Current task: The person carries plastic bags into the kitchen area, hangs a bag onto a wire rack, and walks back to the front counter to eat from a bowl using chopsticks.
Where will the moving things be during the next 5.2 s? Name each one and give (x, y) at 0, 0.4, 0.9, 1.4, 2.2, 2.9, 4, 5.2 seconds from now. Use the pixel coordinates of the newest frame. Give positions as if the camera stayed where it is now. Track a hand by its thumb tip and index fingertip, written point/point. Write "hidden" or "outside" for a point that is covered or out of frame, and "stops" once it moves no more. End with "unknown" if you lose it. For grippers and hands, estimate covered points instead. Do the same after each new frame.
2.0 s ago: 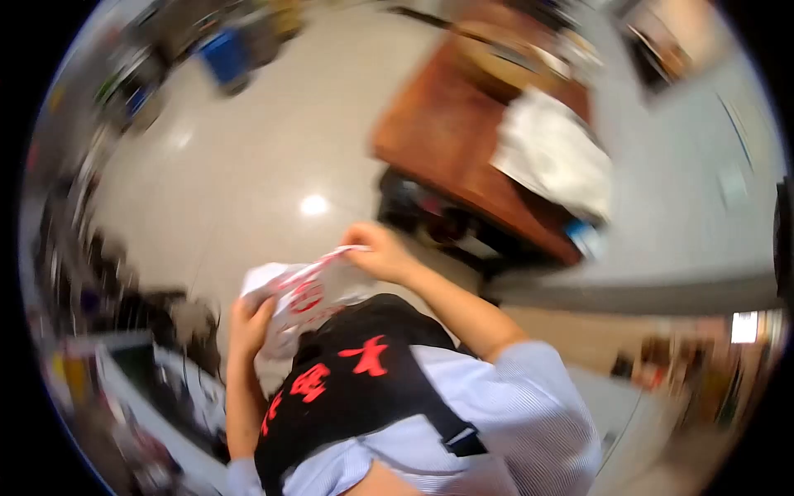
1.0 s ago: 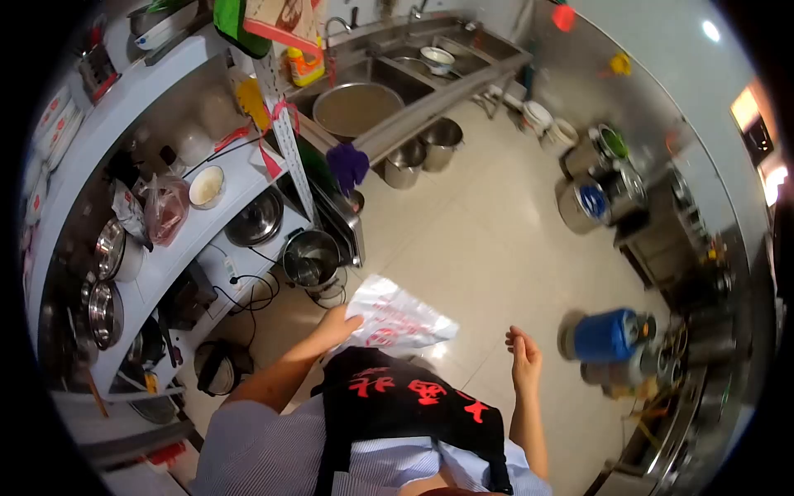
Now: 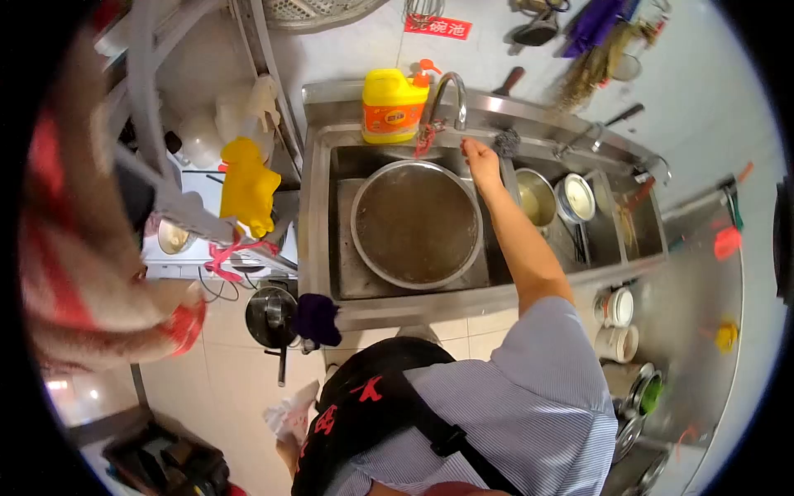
white plastic bag with red print: (290, 414) (359, 446) (363, 434) (363, 429) (366, 430) (360, 431) (371, 427) outside
left hand: (288, 430)/(286, 426) (362, 445)/(358, 445) (374, 441)/(371, 441) (371, 444)/(368, 444) (375, 449)/(374, 450) (370, 450)/(368, 451) (374, 445)/(374, 447) outside
right hand: (467, 142)/(462, 143) (449, 114)/(445, 121) (443, 113)/(439, 123) (441, 115)/(438, 124) (443, 112)/(440, 123) (445, 110)/(442, 123) (436, 113)/(435, 118) (241, 493)/(240, 495)

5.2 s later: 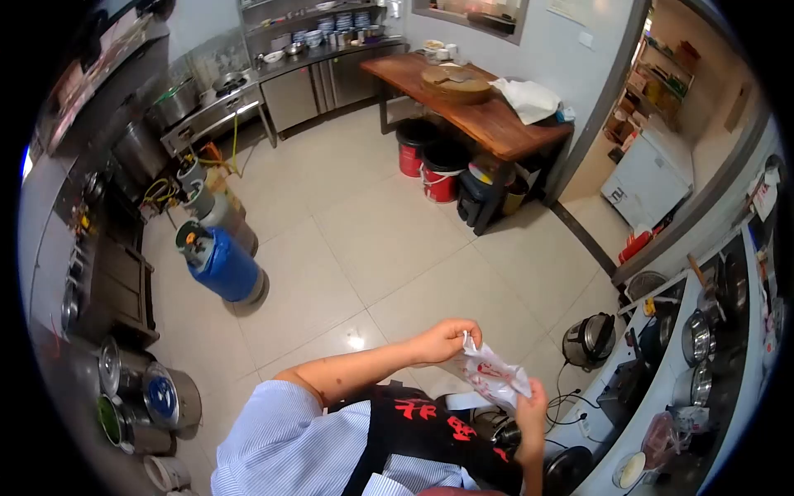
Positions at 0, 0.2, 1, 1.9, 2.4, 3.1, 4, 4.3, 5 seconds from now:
white plastic bag with red print: (494, 374) (540, 329) (627, 221) (637, 143) (637, 127) (607, 85) (588, 62) (581, 55) (561, 41)
left hand: (471, 340)/(478, 343) (500, 295)/(505, 296) (607, 210)/(612, 208) (617, 150)/(618, 148) (622, 127)/(622, 126) (594, 87)/(593, 87) (578, 64)/(578, 64) (573, 57)/(574, 57) (555, 42)/(555, 42)
right hand: (517, 389)/(516, 381) (563, 346)/(563, 332) (628, 249)/(630, 245) (643, 146)/(642, 147) (643, 137)/(642, 136) (613, 89)/(611, 88) (593, 67)/(592, 66) (588, 60)/(586, 59) (564, 44)/(562, 44)

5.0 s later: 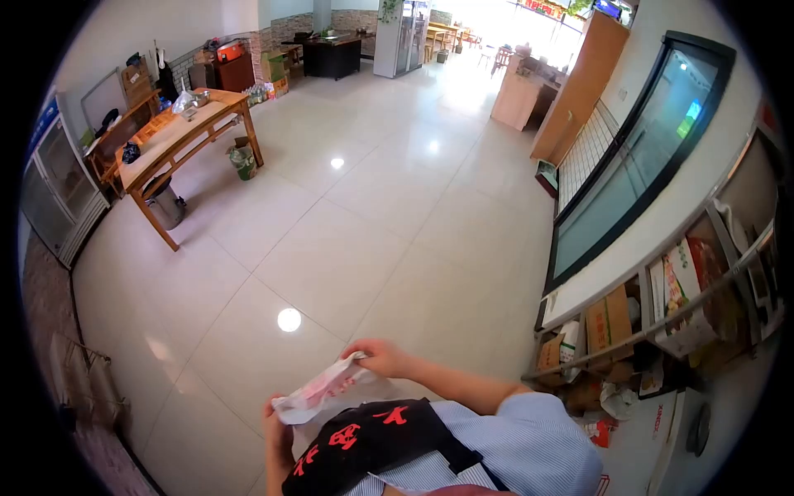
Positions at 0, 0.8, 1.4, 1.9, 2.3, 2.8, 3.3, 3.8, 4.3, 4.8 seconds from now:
white plastic bag with red print: (323, 391) (289, 161) (226, 127) (211, 106) (184, 112) (167, 109) (172, 111) stops
left hand: (287, 404)/(288, 404) (261, 154)/(269, 150) (208, 136)/(206, 136) (203, 109)/(199, 112) (177, 112)/(177, 115) (160, 110)/(160, 112) (175, 111)/(170, 113) (171, 121)/(169, 119) (172, 128)/(168, 127) (178, 130)/(178, 125)
right hand: (358, 361)/(346, 358) (324, 151)/(316, 150) (243, 109)/(239, 110) (225, 93)/(221, 93) (206, 96)/(203, 96) (206, 105)/(205, 103) (206, 107)/(205, 106) (205, 107)/(204, 106) (207, 106)/(206, 104) (227, 140)/(230, 144)

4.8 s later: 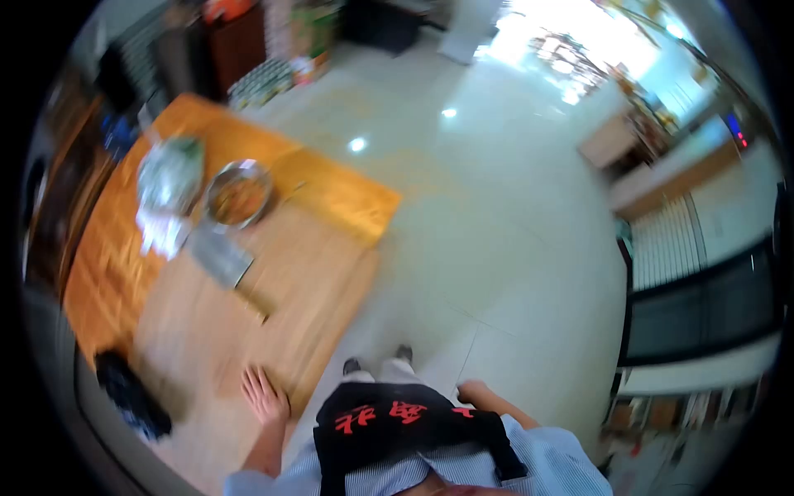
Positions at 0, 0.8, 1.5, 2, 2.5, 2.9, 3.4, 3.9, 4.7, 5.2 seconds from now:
left hand: (278, 389)/(259, 369) (522, 411)/(513, 411) (602, 424)/(600, 419) (608, 446)/(604, 444) (611, 397)/(607, 398) (642, 346)/(638, 343) (634, 329)/(629, 330) (642, 243)/(638, 243) (624, 202)/(621, 204) (635, 140)/(633, 139)
right hand: (463, 395)/(462, 393) (512, 484)/(509, 485) outside (565, 482)/(563, 478) (627, 436)/(622, 436) (641, 389)/(637, 388) (662, 322)/(658, 321) (662, 270)/(658, 269) (650, 182)/(648, 182) (647, 169)/(645, 170)

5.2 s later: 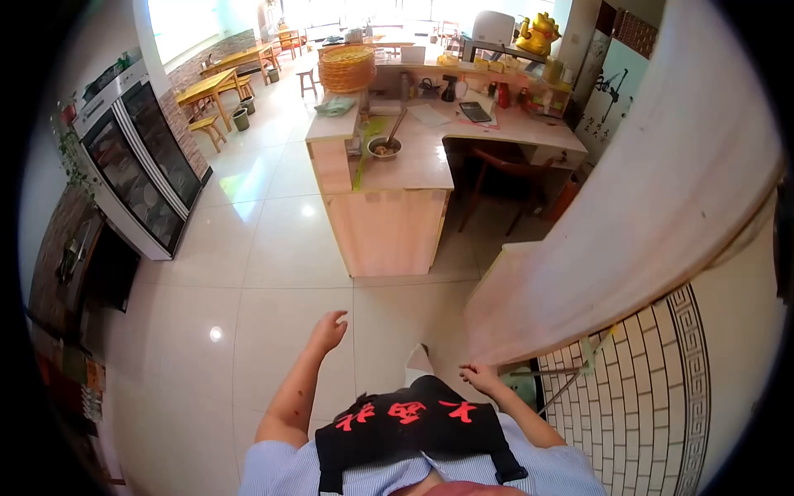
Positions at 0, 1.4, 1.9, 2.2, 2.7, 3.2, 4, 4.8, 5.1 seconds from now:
left hand: (344, 324)/(345, 314) (336, 100)/(324, 100) (326, 104)/(314, 111) stops
right hand: (463, 371)/(460, 367) (399, 113)/(397, 121) (402, 123)/(399, 123) (402, 117)/(400, 120) (402, 114)/(401, 122) (410, 106)/(409, 109) (396, 104)/(395, 109) (390, 115)/(390, 117) (391, 116)/(389, 116)

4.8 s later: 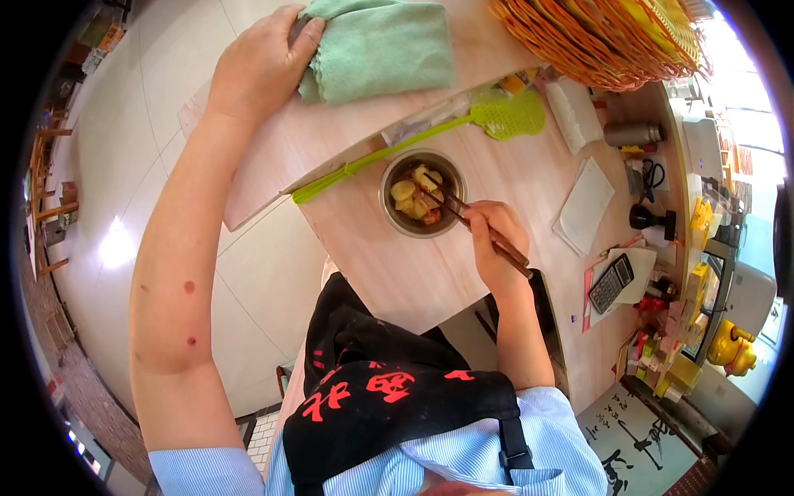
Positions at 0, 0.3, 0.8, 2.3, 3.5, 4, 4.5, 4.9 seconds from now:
pair of brown chopsticks: (479, 227) (480, 228) (516, 213) (487, 229) (468, 214) (534, 211) (521, 199) (501, 180)
small steel bowl of potato slices: (422, 193) (422, 193) (422, 193) (422, 193) (422, 193) (487, 158) stops
right hand: (474, 216)/(471, 215) (474, 217)/(472, 213) (544, 202)/(527, 208) (486, 212)/(470, 213) (489, 225)/(482, 214) (537, 223)/(535, 213) (512, 232)/(516, 222) (488, 215)/(489, 199)

